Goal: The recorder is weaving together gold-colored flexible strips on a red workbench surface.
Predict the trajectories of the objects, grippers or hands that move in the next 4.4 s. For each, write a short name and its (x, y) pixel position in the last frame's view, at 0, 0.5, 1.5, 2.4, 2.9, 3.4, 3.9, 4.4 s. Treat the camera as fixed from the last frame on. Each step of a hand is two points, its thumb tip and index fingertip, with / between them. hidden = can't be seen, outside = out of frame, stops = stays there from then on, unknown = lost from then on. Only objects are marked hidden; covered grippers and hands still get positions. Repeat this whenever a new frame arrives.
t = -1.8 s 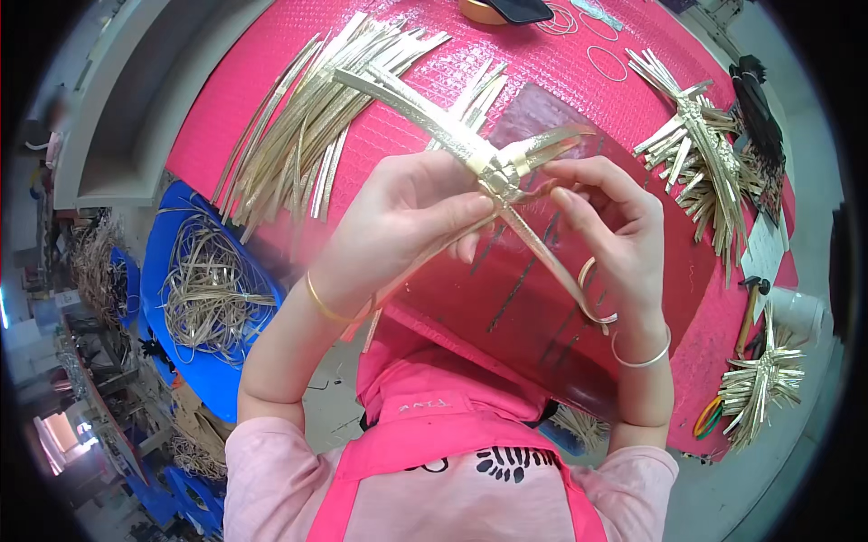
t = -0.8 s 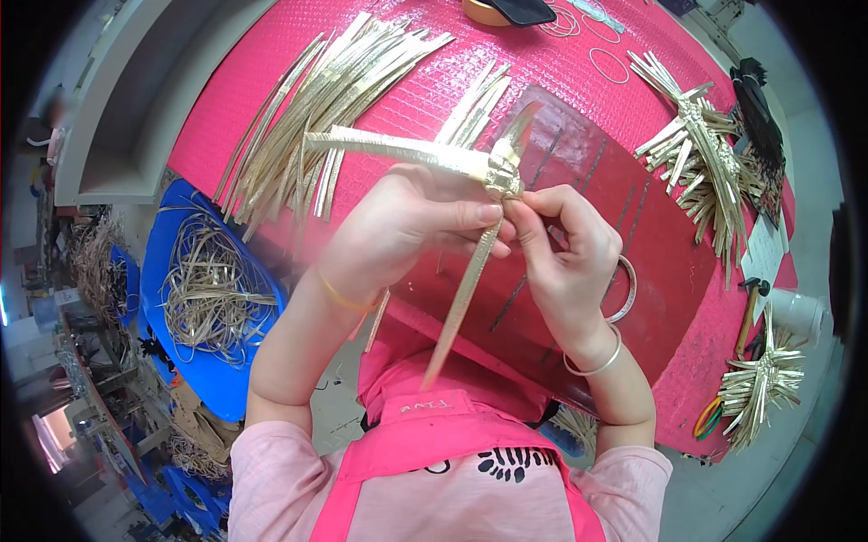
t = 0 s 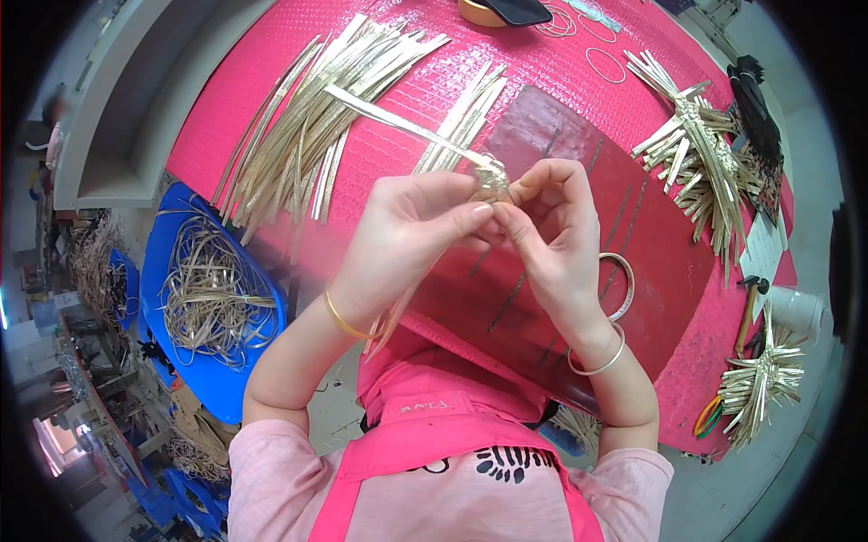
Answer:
woven gold strip piece: (492, 180) (490, 195) (505, 186) (480, 212) (509, 200) (520, 212) (537, 248) (567, 290)
roll of yellowish tape: (613, 286) (613, 286) (613, 286) (613, 286) (613, 286) (613, 286) (634, 256) (647, 289)
left hand: (489, 204)/(498, 197) (490, 215)/(496, 214) (489, 207)/(491, 192) (475, 239)/(483, 234) (494, 242)/(501, 245) (503, 243)/(509, 251) (517, 272)/(523, 278) (548, 314)/(560, 310)
right hand: (507, 200)/(523, 184) (517, 219)/(521, 208) (517, 222)/(516, 216) (498, 232)/(500, 223) (499, 208)/(499, 204) (522, 233)/(510, 235) (619, 272)/(621, 264) (605, 271)/(618, 263)

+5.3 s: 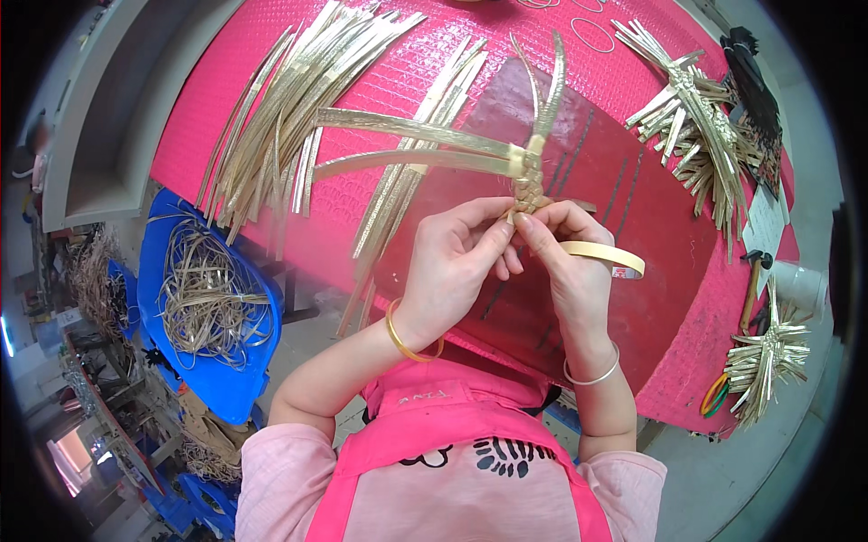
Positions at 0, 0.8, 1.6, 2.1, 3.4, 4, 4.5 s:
woven gold strip piece: (529, 187) (559, 231) (545, 234) (588, 202) (497, 200) (496, 213) (567, 256)
roll of yellowish tape: (602, 257) (578, 287) (598, 298) (667, 284) (604, 253) (569, 255) (579, 284)
left hand: (508, 222)/(520, 207) (487, 222)/(503, 207) (515, 254)/(518, 231) (525, 222)/(534, 206) (488, 230)/(493, 226) (490, 237)/(502, 227) (515, 241)/(537, 239)
right hand: (528, 218)/(530, 229) (509, 259)/(517, 242) (527, 249)/(535, 250) (689, 267)/(675, 257) (542, 218)/(555, 209) (502, 228)/(505, 255) (542, 259)/(543, 241)

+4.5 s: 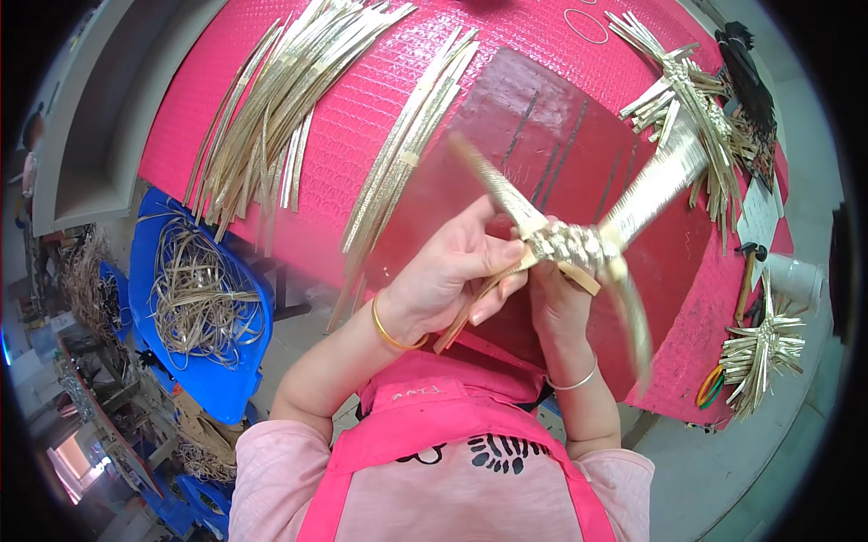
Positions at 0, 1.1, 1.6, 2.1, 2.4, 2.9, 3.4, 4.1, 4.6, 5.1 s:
woven gold strip piece: (567, 245) (540, 223) (532, 185) (726, 122) (692, 84) stops
roll of yellowish tape: (575, 275) (619, 286) (638, 269) (617, 255) stops
taped pair of gold strips: hidden hidden hidden (404, 160) (396, 149) (445, 168) (525, 190) (482, 191) (505, 168) (504, 154)
taped pair of gold strips: hidden hidden hidden hidden hidden (426, 94) (414, 136) (444, 139) (465, 144) (473, 148)
left hand: (509, 232)/(531, 230) (508, 259)/(515, 240) (501, 222)/(514, 213) (535, 168)/(535, 148) (410, 145)/(393, 139) (447, 160)/(439, 166) (433, 92)/(415, 88) (469, 120)/(463, 103) (456, 150)/(461, 133) (470, 158)/(478, 136)
right hand: (535, 250)/(536, 232) (531, 250)/(544, 247) (573, 253)/(562, 245) (730, 118)/(716, 124) (638, 111)/(626, 100) (443, 187)/(435, 180) (529, 188)/(514, 188) (475, 203)/(461, 176) (505, 182)/(502, 158) (515, 158)/(513, 140)

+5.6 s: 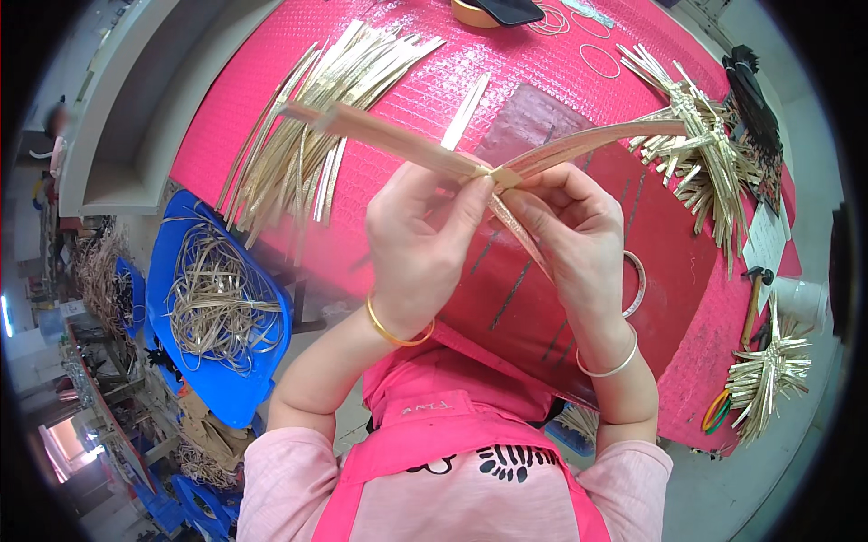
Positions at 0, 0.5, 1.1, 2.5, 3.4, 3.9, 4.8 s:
taped pair of gold strips: (507, 178) (500, 159) (525, 182) (501, 177) (517, 182) (519, 180) (526, 172)
taped pair of gold strips: (480, 173) (468, 161) (500, 188) (479, 176) (497, 179) (498, 178) (516, 171)
left hand: (481, 185)/(477, 168) (470, 173)/(462, 155) (496, 193)/(494, 171) (493, 199)/(497, 190) (493, 198)/(492, 211) (496, 198)/(501, 213) (497, 192)/(503, 172)
right hand: (512, 197)/(511, 184) (516, 173)/(524, 160) (521, 198)/(513, 187) (508, 193)/(505, 188) (530, 210)/(528, 206) (513, 216)/(514, 216) (525, 196)/(506, 192)

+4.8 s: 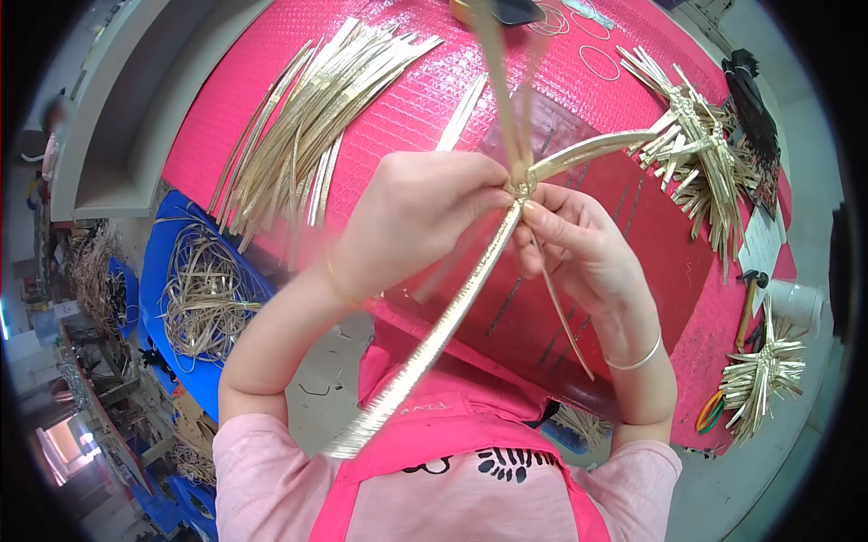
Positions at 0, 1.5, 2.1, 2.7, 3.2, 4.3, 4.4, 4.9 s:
taped pair of gold strips: (529, 182) (509, 168) (507, 160) (493, 171) (500, 164) (503, 160) (508, 158) (512, 159)
taped pair of gold strips: (519, 182) (493, 168) (497, 158) (481, 171) (491, 164) (496, 157) (503, 155) (505, 159)
left hand: (498, 201)/(504, 180) (492, 207)/(498, 186) (487, 196)/(492, 178) (476, 207)/(484, 203) (490, 201)/(496, 193) (486, 190)/(487, 178) (483, 183)/(484, 169) (483, 198)/(477, 186)
right hand: (527, 205)/(507, 200) (512, 207)/(519, 208) (515, 199)/(509, 196) (514, 206)/(522, 200) (509, 222)/(503, 208) (511, 197)/(519, 194) (512, 198)/(519, 193) (516, 193)/(517, 188)

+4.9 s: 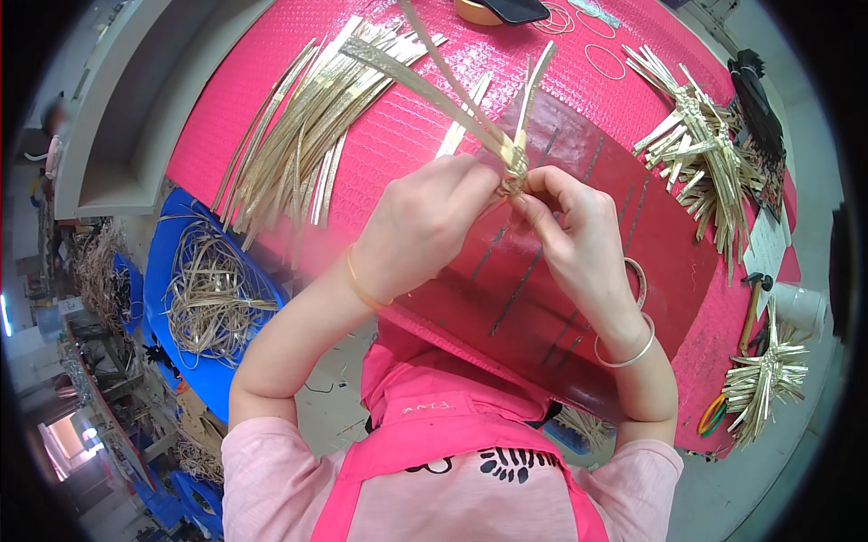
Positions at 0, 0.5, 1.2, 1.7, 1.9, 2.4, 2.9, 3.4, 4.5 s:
roll of yellowish tape: (633, 285) (633, 285) (633, 285) (633, 285) (633, 285) (637, 280) (615, 278) (720, 314) (614, 287)
taped pair of gold strips: (517, 160) (485, 157) (499, 180) (519, 192) (509, 183) (524, 225) (571, 267) (522, 188) (589, 244)
taped pair of gold strips: (510, 160) (481, 157) (493, 180) (510, 192) (504, 183) (518, 224) (563, 267) (515, 188) (589, 246)
left hand: (487, 199)/(481, 186) (476, 186)/(480, 185) (488, 217)/(493, 225) (505, 224)/(512, 230) (498, 218)/(510, 228) (507, 263)/(517, 274) (548, 302)/(557, 303) (511, 226)/(521, 230) (539, 267)/(551, 234)
right hand: (521, 194)/(521, 189) (491, 197)/(490, 197) (515, 210)/(517, 201) (515, 188)/(513, 183) (521, 217)/(522, 221) (612, 305)/(623, 305) (606, 276)/(619, 264) (684, 260)/(678, 273) (553, 265)/(553, 249)

